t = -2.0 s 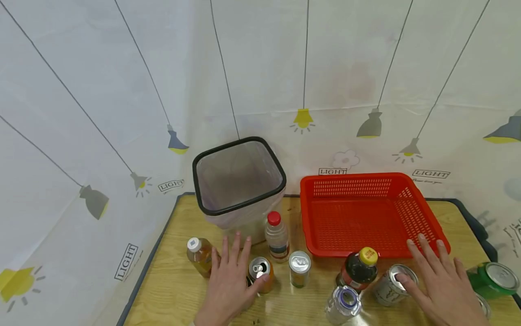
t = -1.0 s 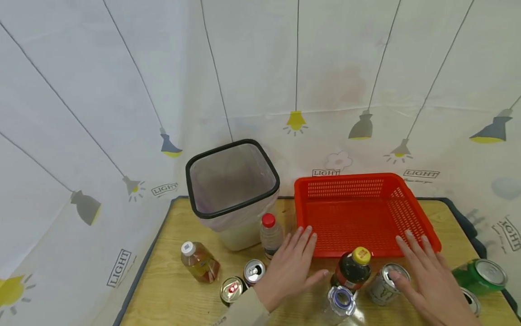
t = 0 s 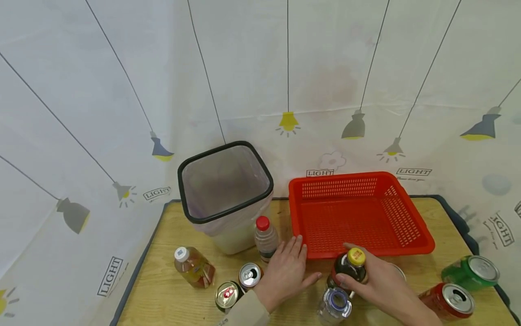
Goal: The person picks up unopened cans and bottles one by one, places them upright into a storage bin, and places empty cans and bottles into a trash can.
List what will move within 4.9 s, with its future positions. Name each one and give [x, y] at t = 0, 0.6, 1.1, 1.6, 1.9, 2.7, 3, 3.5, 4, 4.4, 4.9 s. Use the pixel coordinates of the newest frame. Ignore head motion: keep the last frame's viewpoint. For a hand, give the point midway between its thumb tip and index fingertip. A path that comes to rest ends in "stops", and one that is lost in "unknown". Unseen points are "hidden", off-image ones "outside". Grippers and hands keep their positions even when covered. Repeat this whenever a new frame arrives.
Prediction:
cola bottle with yellow cap: [348, 271] [348, 271] [365, 258] [385, 215] [382, 192] [373, 188] [376, 189] stops
right hand: [337, 254] [341, 257] [359, 242] [384, 192] [385, 177] [371, 168] [373, 168] [387, 162] [397, 183] [388, 211] [380, 245]

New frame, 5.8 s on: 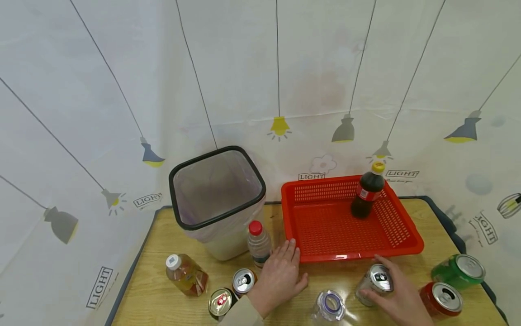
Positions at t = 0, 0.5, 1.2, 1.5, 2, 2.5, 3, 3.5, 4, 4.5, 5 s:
white and silver can: [374, 284] [374, 285] [376, 282] [379, 275] [387, 244] [384, 220] [379, 214] stops
right hand: [362, 265] [363, 267] [366, 262] [370, 255] [384, 226] [381, 203] [377, 198] [373, 200] [374, 201] [368, 201] [372, 198]

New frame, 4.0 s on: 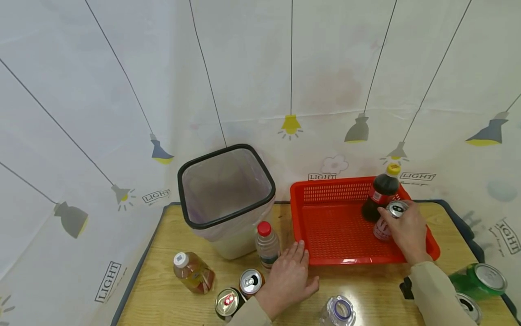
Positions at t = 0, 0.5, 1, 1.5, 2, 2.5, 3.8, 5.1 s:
right hand: [387, 204] [381, 204] [386, 201] [383, 208] [400, 225] [439, 237] [482, 262] unknown

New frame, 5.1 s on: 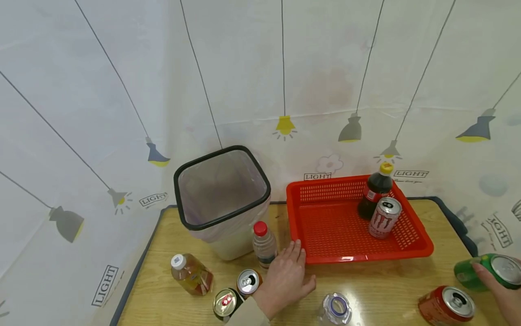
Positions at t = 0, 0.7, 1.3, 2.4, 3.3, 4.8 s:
green can: hidden [477, 246] [440, 230] [398, 232] [390, 234] [392, 235]

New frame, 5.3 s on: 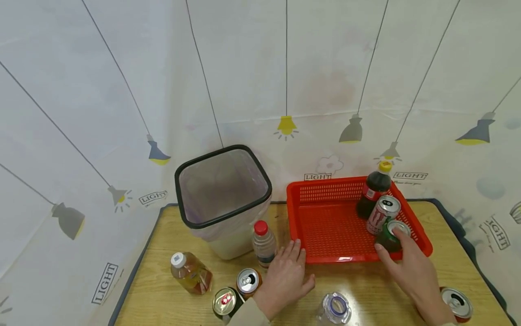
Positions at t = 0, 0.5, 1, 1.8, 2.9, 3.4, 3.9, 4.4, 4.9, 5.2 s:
clear water bottle with red cap: [265, 244] [265, 244] [265, 244] [264, 244] [265, 243] [268, 245] [274, 233] [310, 209] [321, 222] [325, 224]
left hand: [308, 257] [302, 251] [273, 248] [265, 234] [268, 232] [273, 232] [283, 219] [317, 199] [325, 210] [328, 211]

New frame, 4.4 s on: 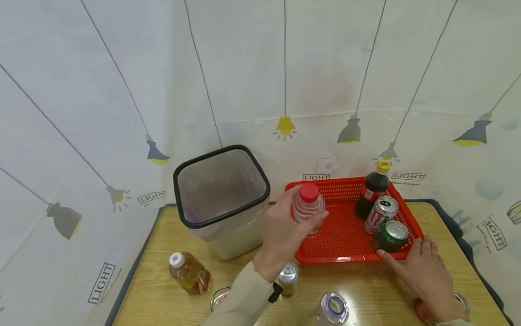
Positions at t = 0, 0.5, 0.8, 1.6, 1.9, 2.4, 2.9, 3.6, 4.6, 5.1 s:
clear water bottle with red cap: [309, 209] [319, 222] [323, 224] [327, 227] [326, 228] [325, 228] [325, 228] [325, 228] [325, 227] [339, 212]
left hand: [315, 199] [323, 210] [327, 211] [330, 214] [324, 214] [309, 228] [305, 238] [305, 242] stops

